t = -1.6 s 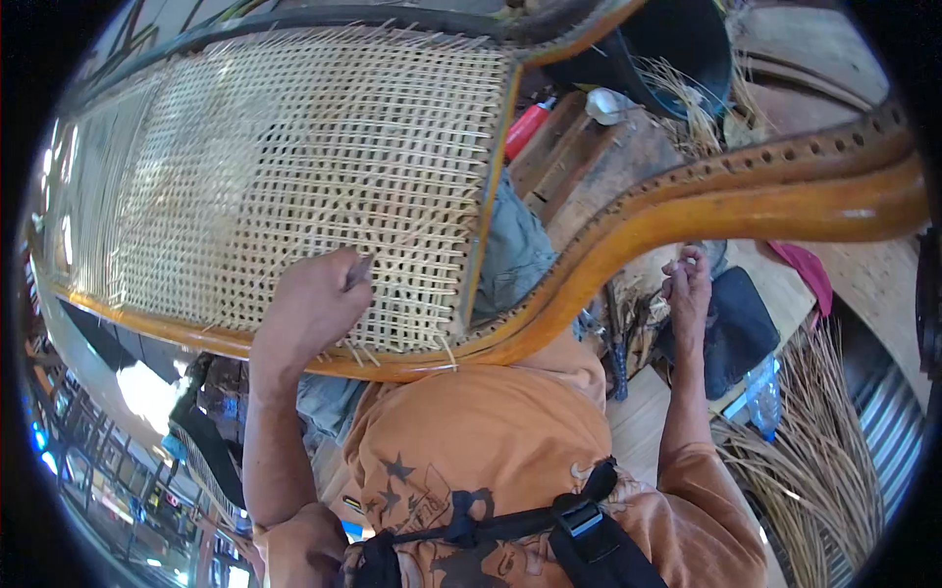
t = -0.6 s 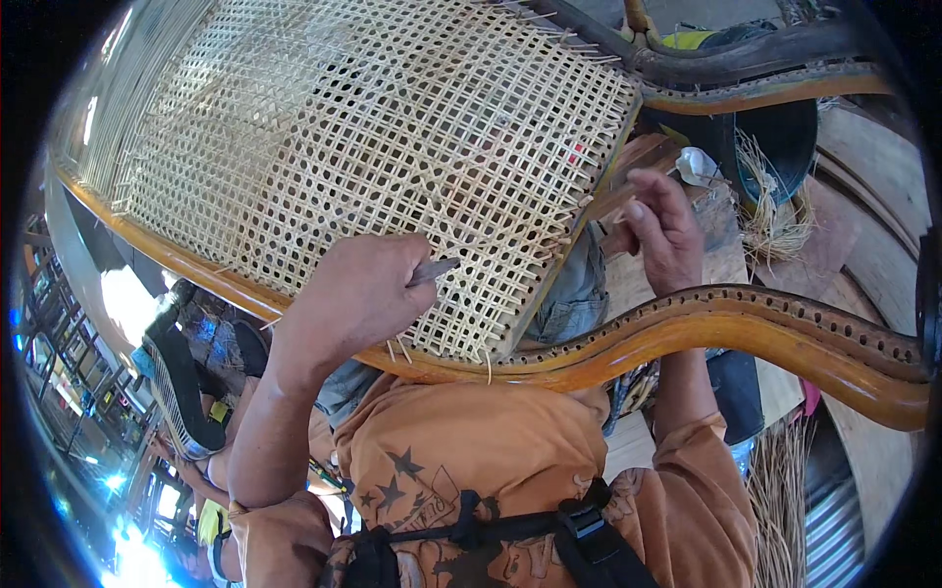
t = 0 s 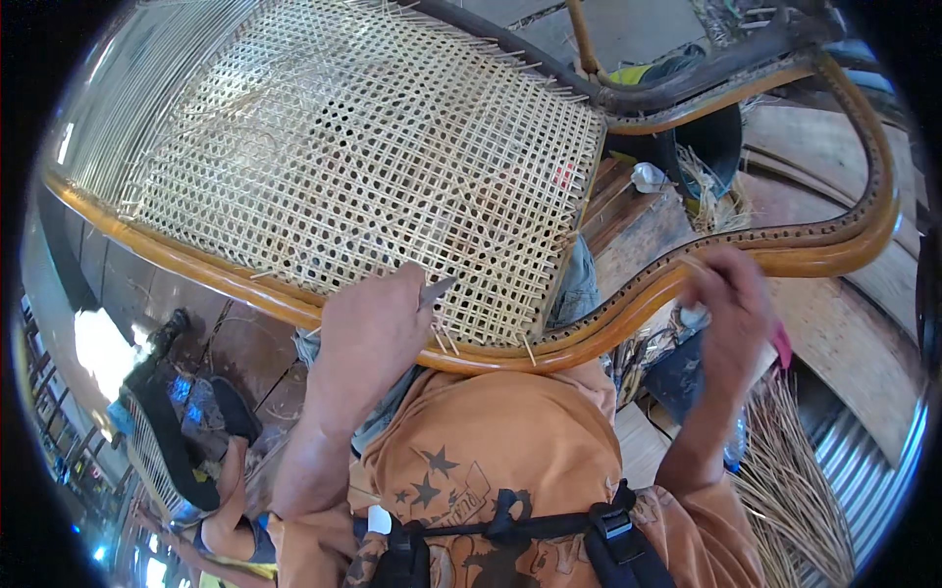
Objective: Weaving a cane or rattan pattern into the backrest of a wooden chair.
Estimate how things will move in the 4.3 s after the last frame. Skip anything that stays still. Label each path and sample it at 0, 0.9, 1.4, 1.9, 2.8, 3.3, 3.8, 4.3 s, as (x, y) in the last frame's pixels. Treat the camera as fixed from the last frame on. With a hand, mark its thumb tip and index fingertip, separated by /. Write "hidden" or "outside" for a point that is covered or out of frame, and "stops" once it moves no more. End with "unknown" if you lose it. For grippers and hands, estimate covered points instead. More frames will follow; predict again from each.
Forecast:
small knife with dark wrapped handle: (430, 293) (434, 302) (421, 309) (420, 313) (423, 198) (419, 217) (439, 209) (431, 194)
thin cane strand: (680, 260) (586, 215) (576, 219) (448, 255) (547, 229) (541, 223) (545, 234) (542, 231)
left hand: (423, 302)/(409, 299) (422, 308)/(410, 307) (413, 311)/(395, 310) (400, 325)/(384, 320) (500, 222)/(493, 216) (496, 235)/(488, 231) (506, 232)/(502, 227) (502, 228)/(501, 222)
right hand: (703, 270)/(700, 260) (597, 213)/(603, 219) (598, 221)/(590, 217) (478, 208)/(477, 198) (560, 244)/(559, 249) (554, 239)/(562, 241) (553, 245)/(554, 246) (551, 242)/(549, 239)

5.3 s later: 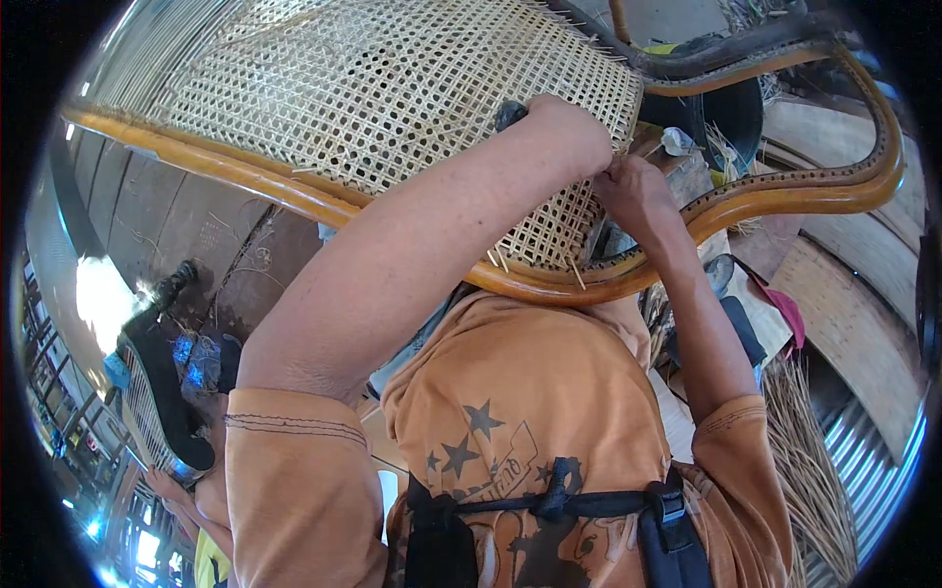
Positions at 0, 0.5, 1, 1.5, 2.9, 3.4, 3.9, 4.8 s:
small knife with dark wrapped handle: (514, 115) (395, 97) (468, 106) (497, 109) (347, 162) (327, 223) (327, 226) (523, 167)
thin cane strand: (606, 171) (530, 148) (582, 154) (589, 168) (541, 158) (532, 174) (520, 172) (559, 156)
left hand: (575, 170)/(580, 160) (503, 145)/(482, 129) (543, 151)/(543, 142) (568, 167)/(572, 157) (485, 147)/(446, 149) (472, 180)/(427, 194) (465, 179)/(425, 194) (506, 184)/(494, 180)
right hand: (596, 174)/(597, 173) (600, 130)/(602, 117) (585, 160)/(590, 159) (585, 172)/(590, 169) (599, 160)/(597, 152) (592, 156)/(602, 155) (582, 154)/(569, 146) (590, 153)/(580, 148)

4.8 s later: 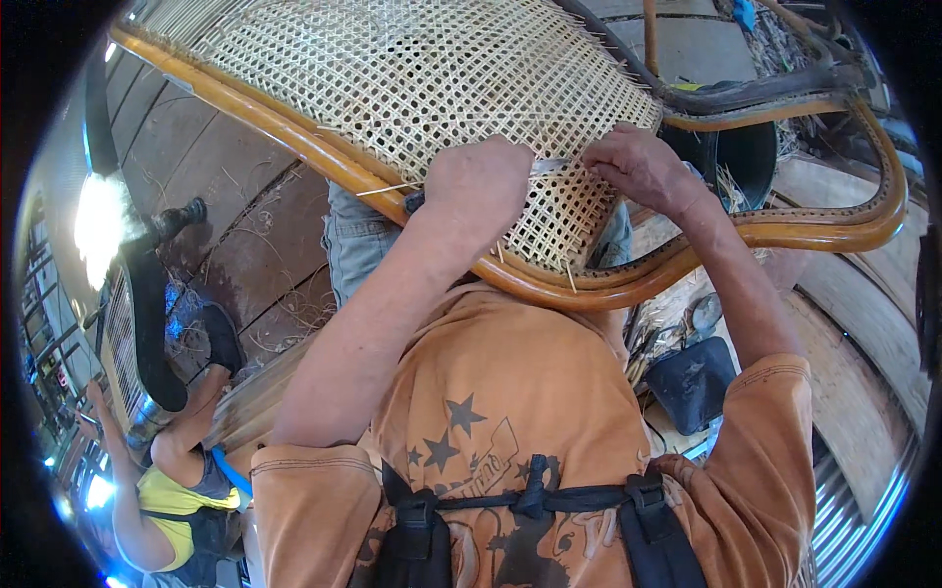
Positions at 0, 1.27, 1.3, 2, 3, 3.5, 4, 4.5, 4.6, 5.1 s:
small knife with dark wrapped handle: (536, 168) (535, 162) (535, 162) (466, 171) (520, 141) (458, 126) (458, 104) (511, 109) (502, 119) (489, 124)
thin cane strand: (571, 165) (583, 169) (583, 170) (536, 180) (544, 166) (567, 179) (568, 177) (585, 183) stops
left hand: (516, 181)/(506, 176) (527, 178)/(505, 177) (527, 178)/(505, 177) (461, 184)/(437, 185) (543, 170)/(491, 169) (539, 158)/(526, 154) (533, 165)/(521, 159) (557, 181)/(558, 172) (546, 182)/(547, 172) (546, 170)/(543, 167)
right hand: (601, 167)/(592, 162) (606, 177)/(613, 175) (606, 176)/(613, 172) (600, 176)/(603, 166) (554, 173)/(541, 174) (586, 184)/(585, 186) (612, 156)/(601, 159) (585, 189)/(584, 186) (586, 190)/(584, 188) (580, 190)/(576, 192)

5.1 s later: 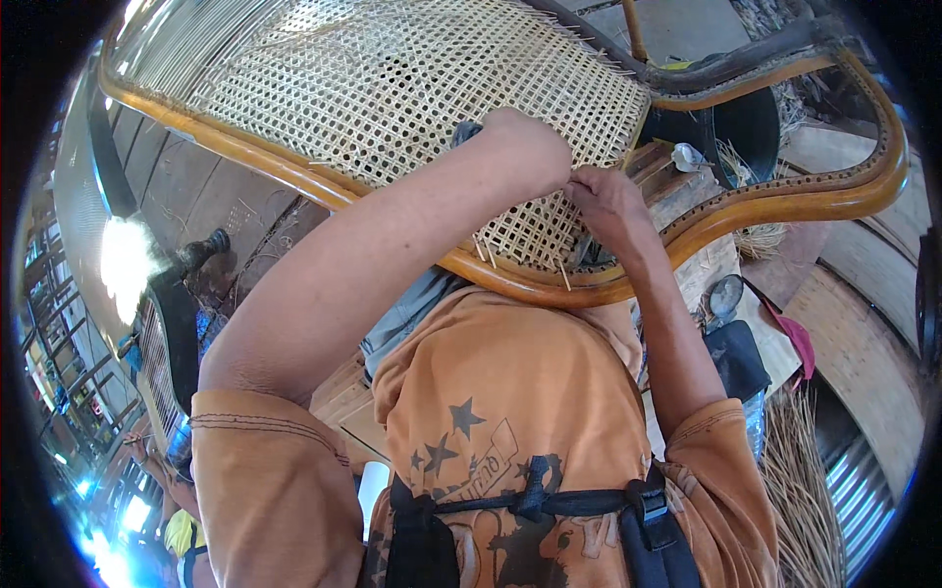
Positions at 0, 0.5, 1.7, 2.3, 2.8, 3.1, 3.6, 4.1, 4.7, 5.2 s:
small knife with dark wrapped handle: (469, 135) (447, 111) (455, 134) (457, 114) (340, 165) (498, 152) (500, 168) (509, 166) (512, 165) (501, 165)
thin cane strand: (570, 181) (558, 163) hidden (548, 180) (509, 180) (548, 177) (546, 173) (535, 167) (546, 174) (538, 176)
left hand: (530, 173)/(529, 170) (522, 164)/(506, 151) (523, 180)/(530, 174) (517, 170)/(518, 162) (455, 178)/(426, 177) (515, 171)/(464, 177) (498, 187)/(475, 183) (493, 182)/(481, 176) (495, 181)/(483, 178) (480, 186)/(473, 183)
right hand: (570, 187)/(568, 190) (570, 165)/(568, 157) (553, 180)/(560, 183) (555, 187)/(550, 175) (557, 178)/(560, 171) (568, 187)/(571, 177) (573, 175)/(576, 169) (564, 171)/(551, 160) (588, 186)/(577, 174) (574, 178)/(574, 169)

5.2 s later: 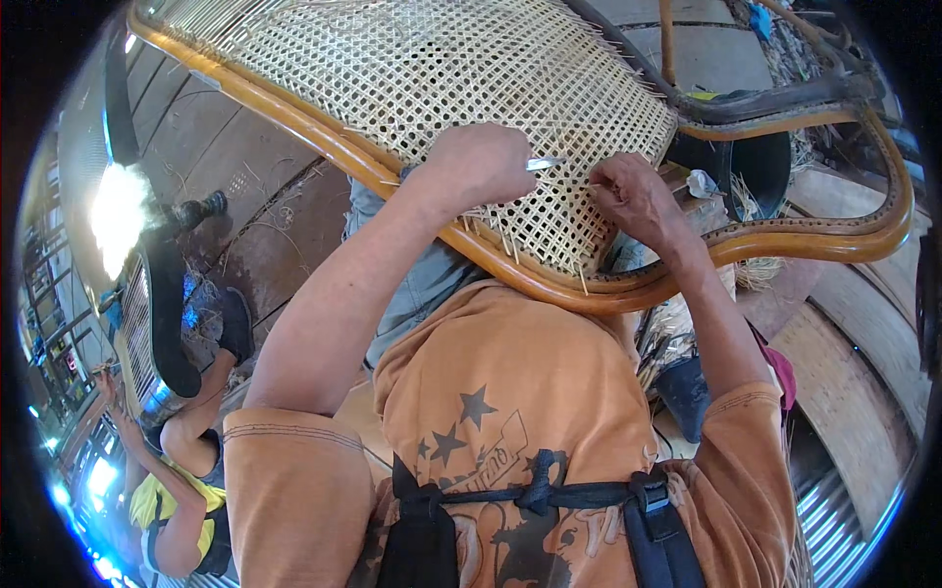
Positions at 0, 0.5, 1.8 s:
small knife with dark wrapped handle: (533, 165) (510, 176) (533, 161)
left hand: (510, 182)/(501, 178) (496, 187)/(478, 186) (523, 177)/(501, 161)
right hand: (599, 188)/(601, 179) (594, 188)/(606, 191) (575, 194)/(576, 193)

